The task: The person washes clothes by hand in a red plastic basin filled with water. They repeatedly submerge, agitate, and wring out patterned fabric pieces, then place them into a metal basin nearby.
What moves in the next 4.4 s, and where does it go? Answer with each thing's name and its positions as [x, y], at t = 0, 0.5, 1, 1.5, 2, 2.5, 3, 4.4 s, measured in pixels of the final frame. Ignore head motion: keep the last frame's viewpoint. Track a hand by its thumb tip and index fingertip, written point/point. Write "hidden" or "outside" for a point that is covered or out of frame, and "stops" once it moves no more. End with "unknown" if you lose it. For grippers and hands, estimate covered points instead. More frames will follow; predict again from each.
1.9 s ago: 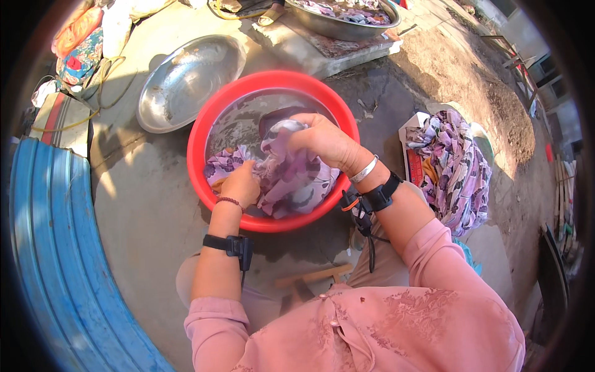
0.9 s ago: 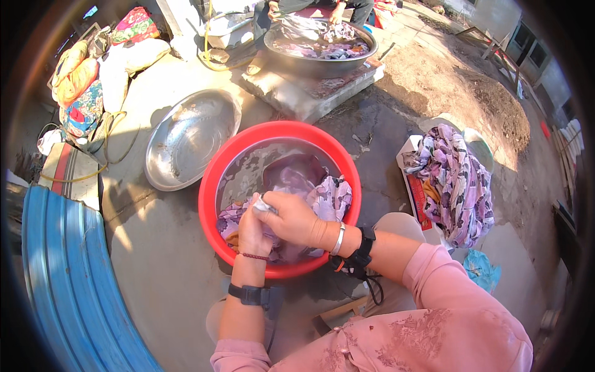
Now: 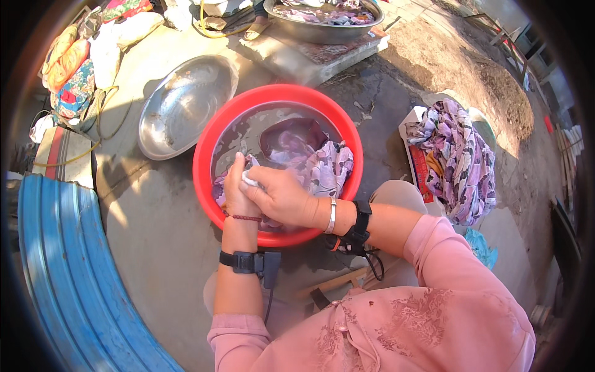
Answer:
purple floral garment: [299, 172] [305, 167] [296, 192] [303, 182] [298, 174] [308, 168] [300, 191] [294, 192]
left hand: [237, 155]/[251, 154] [245, 154]/[263, 151] [244, 146]/[261, 145] [282, 178]/[279, 171] [252, 162]/[258, 159] [247, 155]/[257, 152] [267, 162]/[280, 155] [257, 158]/[271, 151]
right hand: [244, 187]/[252, 185] [253, 172]/[259, 169] [256, 163]/[254, 163] [282, 133]/[279, 142] [300, 115]/[299, 126] [251, 176]/[259, 170] [265, 150]/[275, 150] [262, 154]/[272, 153]

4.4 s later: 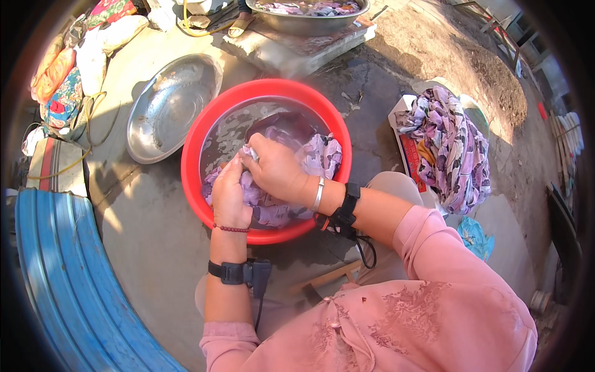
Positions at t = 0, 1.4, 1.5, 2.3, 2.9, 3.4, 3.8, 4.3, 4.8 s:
purple floral garment: [279, 191] [286, 176] [285, 176] [279, 190] [289, 165] [283, 188] [277, 192] [281, 177] [270, 173]
left hand: [239, 158]/[253, 150] [256, 182]/[257, 176] [251, 178]/[252, 172] [233, 151]/[251, 148] [223, 160]/[238, 159] [231, 155]/[247, 150] [226, 149]/[237, 148] [257, 179]/[251, 172] [227, 157]/[229, 153]
right hand: [243, 154]/[253, 152] [270, 112]/[266, 118] [272, 111]/[267, 116] [245, 144]/[255, 146] [231, 177]/[240, 174] [243, 155]/[252, 155] [239, 169]/[238, 169] [263, 124]/[255, 132] [270, 116]/[262, 122]

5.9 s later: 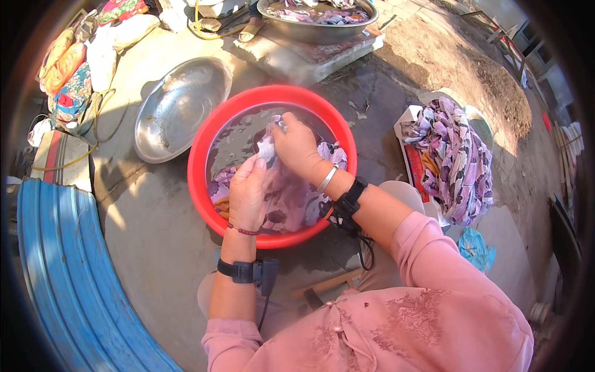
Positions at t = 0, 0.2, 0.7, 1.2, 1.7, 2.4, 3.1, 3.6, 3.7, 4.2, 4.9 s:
purple floral garment: [286, 191] [286, 194] [254, 194] [247, 195] [281, 191] [281, 188] [294, 202] [296, 199] [299, 196] [303, 176] [278, 173]
left hand: [256, 158]/[265, 146] [253, 162]/[261, 151] [311, 195]/[310, 174] [310, 187]/[314, 173] [277, 193]/[276, 188] [322, 243]/[317, 226] [274, 228]/[270, 227] [271, 230]/[268, 231] [273, 229]/[269, 232] [276, 162]/[287, 160] [191, 161]/[198, 153]
right hand: [266, 130]/[275, 129] [253, 151]/[259, 145] [287, 145]/[284, 150] [307, 129]/[300, 119] [332, 163]/[325, 142] [316, 142]/[304, 129] [330, 184]/[304, 172] [334, 177]/[305, 164] [333, 171]/[311, 155] [286, 121]/[280, 121] [300, 94]/[300, 93]

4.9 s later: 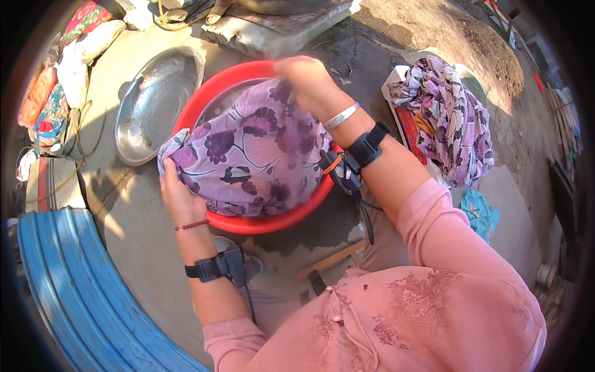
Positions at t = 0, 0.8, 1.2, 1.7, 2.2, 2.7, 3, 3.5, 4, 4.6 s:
purple floral garment: [256, 153] [257, 184] [268, 187] [277, 166] [276, 179] [269, 164] [250, 194] [257, 202] stops
orange cloth: [243, 184] [243, 184] [243, 184] [243, 184] [243, 184] [243, 184] [230, 176] [236, 179] [239, 187] [218, 199]
left hand: [166, 156]/[174, 146] [316, 163]/[314, 151] [266, 157]/[263, 153] [269, 187]/[247, 189] [270, 193]/[260, 195] [285, 210]/[277, 210] [295, 203]/[291, 205] [225, 181]/[226, 168] [214, 171]/[221, 166] [266, 149]/[265, 136]
right hand: [273, 64]/[274, 64] [266, 174]/[287, 170] [262, 149]/[287, 154] [279, 115]/[300, 119] [261, 161]/[264, 156] [256, 188]/[262, 195] [246, 161]/[243, 167] [249, 172]/[236, 175] [280, 176]/[271, 181] [263, 180]/[258, 169]

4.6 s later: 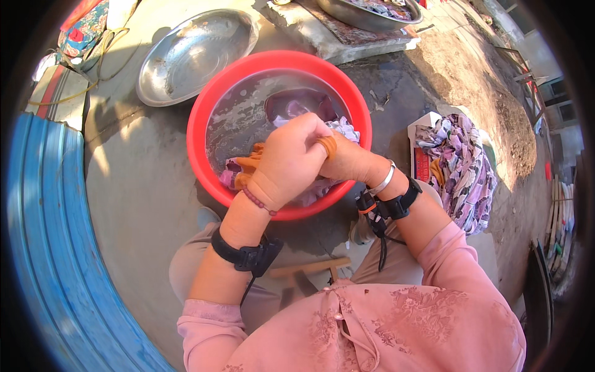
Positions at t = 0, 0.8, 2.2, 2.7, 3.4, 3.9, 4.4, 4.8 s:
orange cloth: [256, 165] [281, 175] [284, 159] [291, 167] [300, 155] [294, 138] [276, 117] [280, 132]
left hand: [318, 137]/[322, 124] [252, 148]/[253, 148] [280, 134]/[272, 136] [288, 191]/[292, 164] [264, 153]/[270, 131] [231, 120]/[236, 117] [193, 78]/[203, 73] [226, 94]/[235, 91]
right hand: [296, 166]/[294, 153] [315, 177]/[302, 175] [294, 143]/[277, 114] [310, 170]/[305, 166] [334, 137]/[320, 133] [356, 109]/[338, 102] [351, 66]/[341, 63] [317, 103]/[316, 100]

